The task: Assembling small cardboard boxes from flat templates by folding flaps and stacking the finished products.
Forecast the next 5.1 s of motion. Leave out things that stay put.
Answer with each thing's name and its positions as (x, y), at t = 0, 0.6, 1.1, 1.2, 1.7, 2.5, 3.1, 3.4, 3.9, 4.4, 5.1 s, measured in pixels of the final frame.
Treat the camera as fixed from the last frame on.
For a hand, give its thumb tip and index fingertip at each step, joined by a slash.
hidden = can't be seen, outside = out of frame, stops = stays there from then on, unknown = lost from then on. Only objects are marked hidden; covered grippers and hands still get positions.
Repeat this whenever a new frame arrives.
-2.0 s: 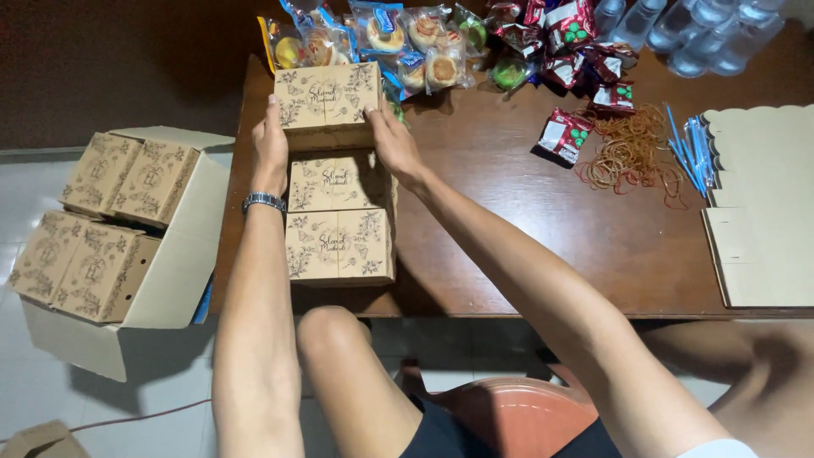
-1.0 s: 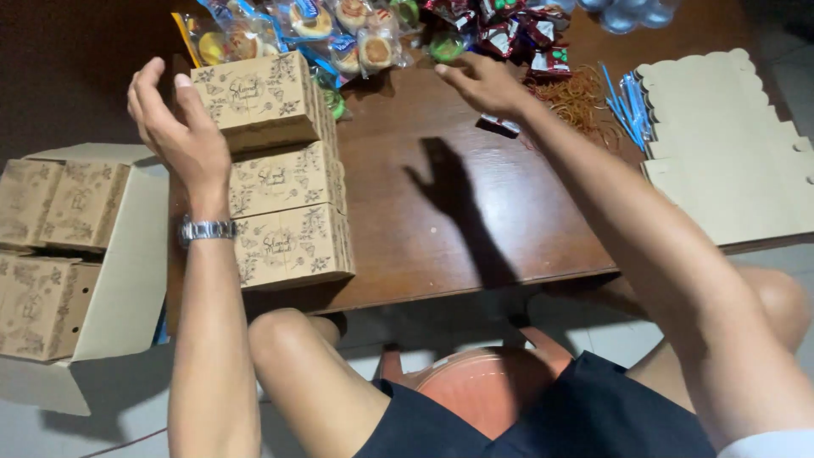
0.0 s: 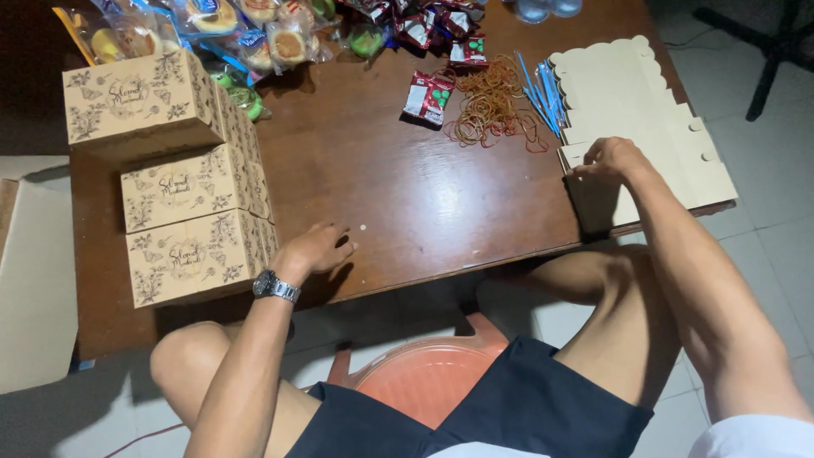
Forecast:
flat scalloped cardboard box template: (639, 134) (639, 131) (638, 117) (648, 107) (684, 62) (638, 125) (643, 109) (713, 82) (598, 91) (445, 134) (396, 188)
left hand: (354, 244)/(349, 229) (352, 242)/(346, 233) (354, 239)/(350, 222) (355, 239)/(351, 222) (364, 251)/(360, 241) (386, 255)/(378, 243) (589, 213)/(590, 205) (590, 216)/(604, 194) (563, 227)/(569, 207) (505, 268)/(501, 262) (360, 254)/(333, 234)
right hand: (574, 171)/(587, 162) (610, 147)/(620, 132) (641, 136)/(639, 134) (650, 127)/(653, 126) (738, 96)/(746, 64) (632, 162)/(627, 154) (648, 135)/(653, 122) (766, 111)/(777, 87) (646, 100)/(654, 65) (464, 140)/(463, 104) (376, 269)/(367, 232)

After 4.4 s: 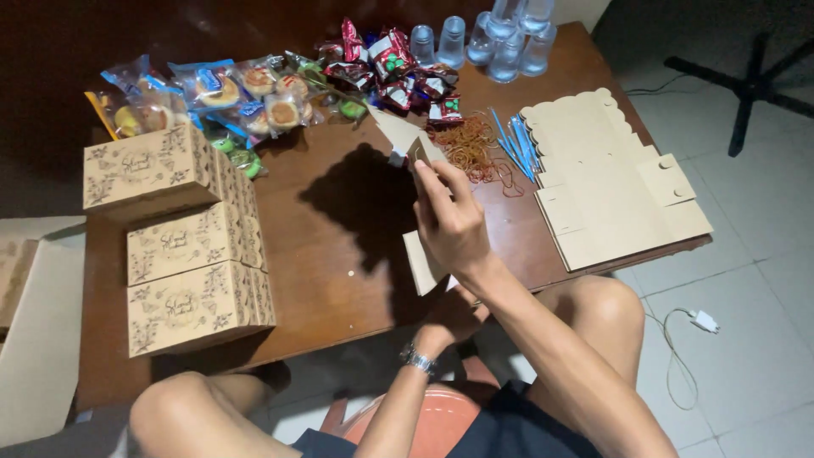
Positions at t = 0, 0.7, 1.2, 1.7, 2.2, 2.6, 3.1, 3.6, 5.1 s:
flat scalloped cardboard box template: (415, 184) (380, 235) (373, 232) (371, 229) (369, 228) (376, 228) (371, 223) stops
left hand: (489, 307)/(487, 302) (347, 297)/(323, 278) (365, 310)/(346, 272) (380, 321)/(365, 282) (376, 312)/(361, 285) (350, 319)/(357, 299) (329, 296)/(319, 276) (330, 289)/(309, 265) (391, 284)/(358, 280)
right hand: (425, 191)/(418, 162) (357, 311)/(350, 276) (406, 317)/(395, 274) (404, 314)/(398, 275) (418, 306)/(409, 271) (451, 283)/(434, 271) (441, 258)/(441, 243) (444, 257)/(458, 222) (404, 279)/(435, 254)

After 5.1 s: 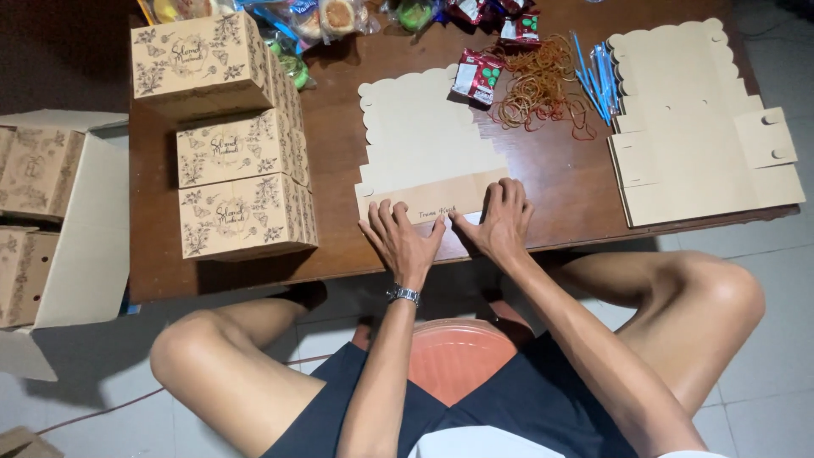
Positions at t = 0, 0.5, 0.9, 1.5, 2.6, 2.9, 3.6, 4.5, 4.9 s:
flat scalloped cardboard box template: (426, 150) (425, 151) (426, 152) (427, 153) (426, 162) (420, 164) (432, 185) (427, 180) (423, 177)
left hand: (440, 220)/(407, 211) (418, 226)/(393, 218) (398, 227)/(386, 219) (495, 247)/(487, 213) (405, 263)/(401, 233) (394, 265)/(396, 233) (409, 270)/(405, 239) (417, 254)/(415, 219) (416, 249)/(415, 225)
right hand: (453, 216)/(489, 193) (472, 213)/(492, 192) (488, 208)/(494, 196) (489, 207)/(492, 195) (434, 244)/(431, 222) (484, 237)/(484, 227) (474, 254)/(463, 215) (453, 249)/(452, 216) (470, 239)/(453, 217)

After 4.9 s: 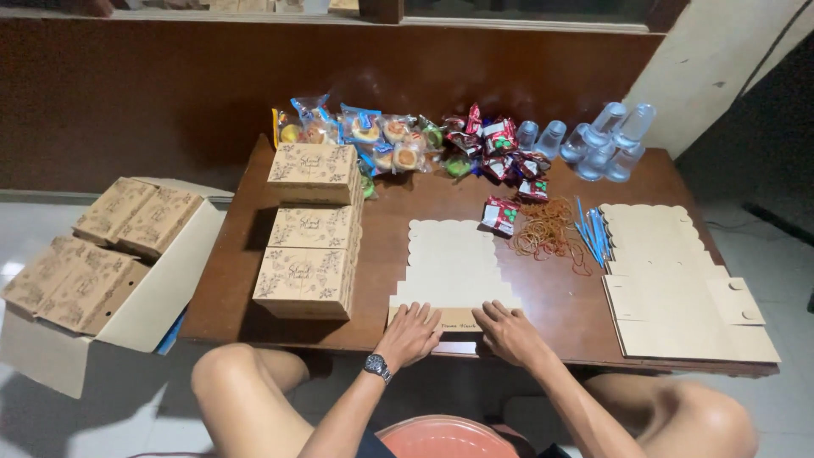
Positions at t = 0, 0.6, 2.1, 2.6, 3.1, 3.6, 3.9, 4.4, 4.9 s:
left hand: (440, 332)/(441, 313) (407, 319)/(419, 310) (402, 304)/(402, 284) (443, 332)/(456, 314) stops
right hand: (486, 335)/(474, 314) (517, 318)/(505, 312) (516, 307)/(531, 283) (515, 307)/(528, 286) (460, 336)/(453, 317) (458, 331)/(455, 319) (476, 326)/(476, 324) (516, 327)/(518, 326) (465, 344)/(469, 313)

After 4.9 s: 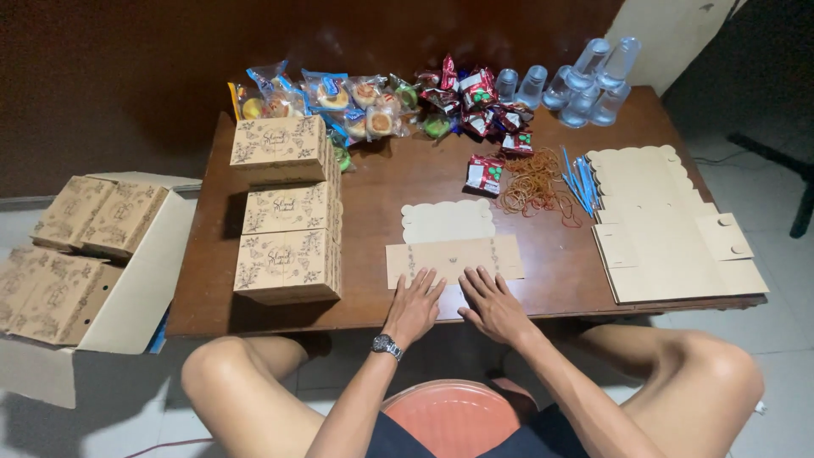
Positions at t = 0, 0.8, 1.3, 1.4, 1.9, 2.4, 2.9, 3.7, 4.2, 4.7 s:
left hand: (436, 304)/(446, 282) (440, 309)/(444, 289) (407, 307)/(412, 294) (408, 307)/(414, 294) (413, 297)/(415, 279) (419, 292)/(410, 263) (422, 271)/(414, 267) (424, 233)/(426, 207) (427, 241)/(429, 224) (430, 244)/(430, 235)
right hand: (458, 311)/(460, 279) (460, 311)/(462, 279) (469, 307)/(469, 283) (479, 305)/(478, 282) (501, 283)/(505, 263) (486, 290)/(485, 262) (484, 266)/(485, 267) (473, 245)/(440, 210) (485, 247)/(452, 213) (483, 270)/(453, 226)

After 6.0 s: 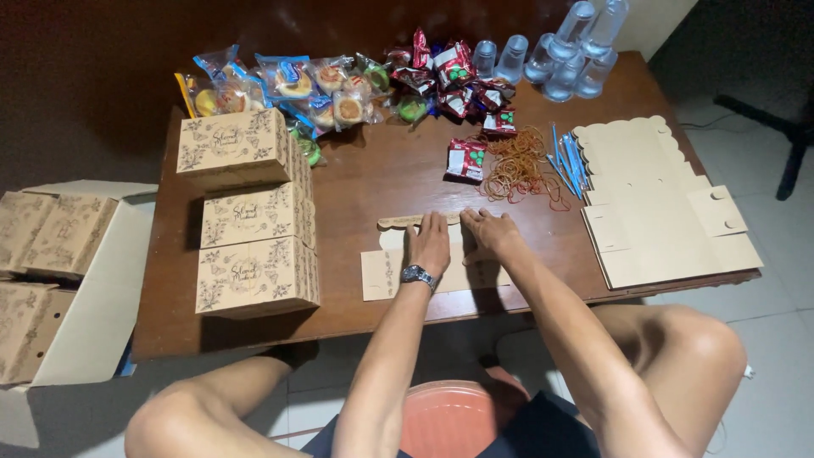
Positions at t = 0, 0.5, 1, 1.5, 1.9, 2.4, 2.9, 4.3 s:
flat scalloped cardboard box template: (435, 254) (435, 253) (431, 254) (429, 254) (427, 253) (432, 250) (436, 248) (438, 273)
left hand: (437, 241)/(444, 217) (441, 242)/(441, 216) (413, 264)/(387, 224) (414, 271)/(388, 226) (413, 270)/(383, 223) (413, 269)/(385, 223) (432, 268)/(430, 238) (443, 318)/(443, 302)
right hand: (468, 263)/(461, 213) (470, 262)/(462, 213) (466, 264)/(460, 212) (467, 265)/(440, 219) (440, 219)/(439, 213) (436, 221)/(446, 201) (441, 211)/(442, 209) (454, 271)/(450, 264)

